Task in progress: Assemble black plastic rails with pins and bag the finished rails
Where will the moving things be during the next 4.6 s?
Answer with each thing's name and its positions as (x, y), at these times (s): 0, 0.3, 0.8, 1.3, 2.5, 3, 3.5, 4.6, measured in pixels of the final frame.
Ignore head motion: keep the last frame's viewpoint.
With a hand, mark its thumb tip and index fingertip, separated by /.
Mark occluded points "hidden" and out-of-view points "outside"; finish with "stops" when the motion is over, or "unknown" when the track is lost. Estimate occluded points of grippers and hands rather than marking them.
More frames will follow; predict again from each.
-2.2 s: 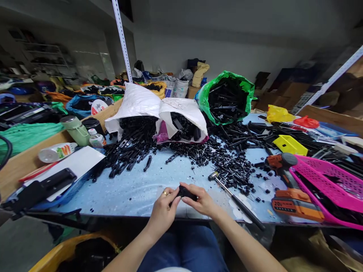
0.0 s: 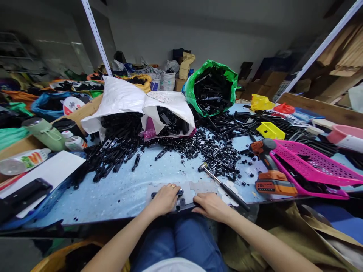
wide black plastic rail: (167, 195) (166, 196) (167, 196) (174, 191) (172, 190) (171, 192) (179, 217) (158, 164)
forked black plastic arm: (192, 206) (190, 202) (190, 197) (199, 195) (191, 195) (191, 196) hidden hidden
left hand: (177, 195)/(181, 190) (185, 210)/(182, 192) (184, 204)/(182, 193) (176, 163)/(178, 161) (168, 195)/(170, 184) (180, 194)/(173, 191) (163, 223)/(179, 198) (157, 174)/(157, 171)
right hand: (193, 209)/(197, 204) (192, 204)/(195, 201) (192, 199)/(195, 195) (193, 157)/(191, 156) (188, 189)/(184, 189) (191, 200)/(198, 193) (173, 196)/(164, 194) (177, 180)/(175, 171)

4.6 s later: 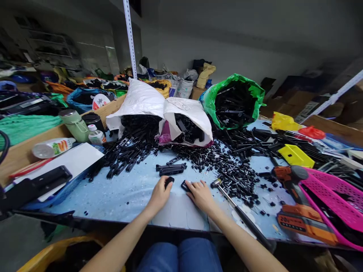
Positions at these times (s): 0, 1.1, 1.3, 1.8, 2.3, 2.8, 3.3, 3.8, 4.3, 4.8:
wide black plastic rail: (188, 188) (192, 206) (188, 205) (178, 205) (179, 206) (181, 207) (177, 208) (176, 210) (179, 207) (179, 207)
narrow black plastic link: (168, 181) (180, 190) hidden hidden hidden hidden hidden hidden hidden hidden
forked black plastic arm: hidden hidden hidden hidden (198, 170) (206, 216) (200, 222) (200, 222) (200, 213) (205, 212)
left hand: (170, 181)/(170, 178) (180, 191)/(185, 182) (177, 199)/(182, 186) (181, 207)/(186, 195) (183, 164)/(183, 165) (185, 206)/(189, 200) (197, 234)/(192, 209) (197, 228)/(191, 211) (194, 212)/(193, 204) (192, 208)/(193, 206)
right hand: (189, 192)/(187, 182) (184, 194)/(181, 180) (209, 185)/(206, 177) (239, 177)/(236, 168) (201, 170)/(203, 168) (206, 218)/(204, 214) (200, 227)/(205, 224) (202, 225)/(207, 222) (202, 216)/(204, 210) (200, 206)/(197, 205)

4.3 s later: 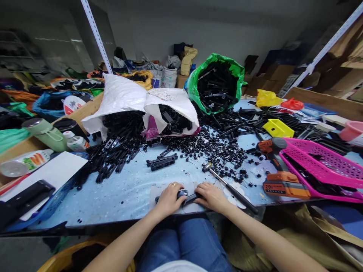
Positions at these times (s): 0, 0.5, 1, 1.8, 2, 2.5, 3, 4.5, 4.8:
left hand: (186, 197)/(185, 191) (185, 194)/(186, 192) (185, 194)/(188, 192) (186, 217)/(174, 192) (186, 216)/(175, 192) (173, 187)/(169, 180) (145, 156)/(147, 155) (172, 203)/(170, 194) (182, 209)/(178, 189)
right hand: (195, 200)/(196, 194) (192, 191)/(189, 191) (192, 192)/(189, 192) (186, 189)/(186, 194) (186, 189)/(185, 194) (185, 190)/(190, 187) (187, 159)/(185, 160) (191, 205)/(185, 193) (192, 204)/(193, 190)

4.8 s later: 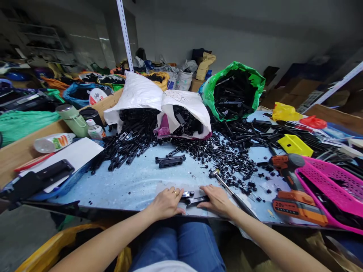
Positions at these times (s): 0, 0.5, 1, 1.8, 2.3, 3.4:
wide black plastic rail: (179, 196) (177, 196) (193, 232) (171, 152) stops
wide black plastic rail: hidden hidden hidden (188, 145) (186, 189) (191, 191)
narrow black plastic link: hidden hidden hidden (112, 165) (165, 178) (178, 183)
left hand: (185, 210)/(184, 190) (183, 191)/(173, 193) (193, 233)/(197, 216) (127, 160)/(125, 159) (164, 180)/(167, 173) (179, 185)/(182, 176)
right hand: (196, 208)/(198, 194) (198, 202)/(204, 201) (174, 204)/(166, 198) (190, 150)/(194, 151) (193, 194)/(185, 182) (185, 182)/(182, 170)

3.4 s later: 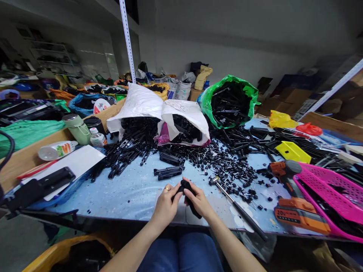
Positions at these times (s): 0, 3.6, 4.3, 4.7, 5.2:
wide black plastic rail: (191, 198) (182, 201) (178, 202) stops
forked black plastic arm: hidden hidden (208, 208) (202, 220) (204, 214)
left hand: (179, 191)/(182, 183) (179, 203)/(187, 196) (176, 203)/(181, 197) (184, 207)/(190, 203) (194, 222)/(192, 201)
right hand: (185, 189)/(181, 177) (234, 152)/(233, 150) (208, 202)/(209, 197) (208, 224)/(207, 218) (206, 218)/(210, 216)

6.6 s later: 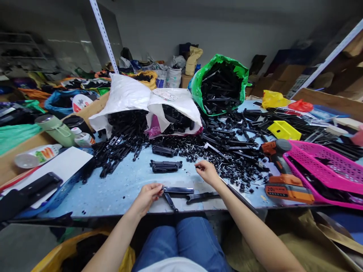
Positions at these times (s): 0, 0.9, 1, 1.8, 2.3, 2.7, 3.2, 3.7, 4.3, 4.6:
wide black plastic rail: (166, 168) (166, 168) (166, 168) (166, 168) (166, 168) (166, 168) (163, 165) (164, 159) stops
wide black plastic rail: (178, 190) (179, 191) (179, 190) (179, 193) (176, 200) (187, 233) (167, 189) (166, 170) stops
forked black plastic arm: (202, 196) (202, 196) (202, 196) (199, 196) (195, 203) hidden hidden hidden hidden hidden
wide black plastic rail: hidden hidden hidden hidden hidden hidden hidden hidden (190, 187) (184, 182)
narrow black plastic link: hidden hidden hidden hidden hidden hidden hidden hidden (160, 186) (166, 193)
left hand: (164, 185)/(164, 187) (164, 191)/(169, 186) (164, 192)/(169, 185) (189, 203)/(187, 189) (179, 194)/(172, 197) unknown
right hand: (198, 169)/(195, 167) (192, 188)/(190, 190) (193, 190)/(189, 190) (197, 201)/(191, 189) (197, 211)/(203, 201) (195, 243)/(177, 226) (169, 156)/(167, 151) (182, 128)/(182, 128) (193, 191)/(192, 181) (181, 183)/(178, 176)

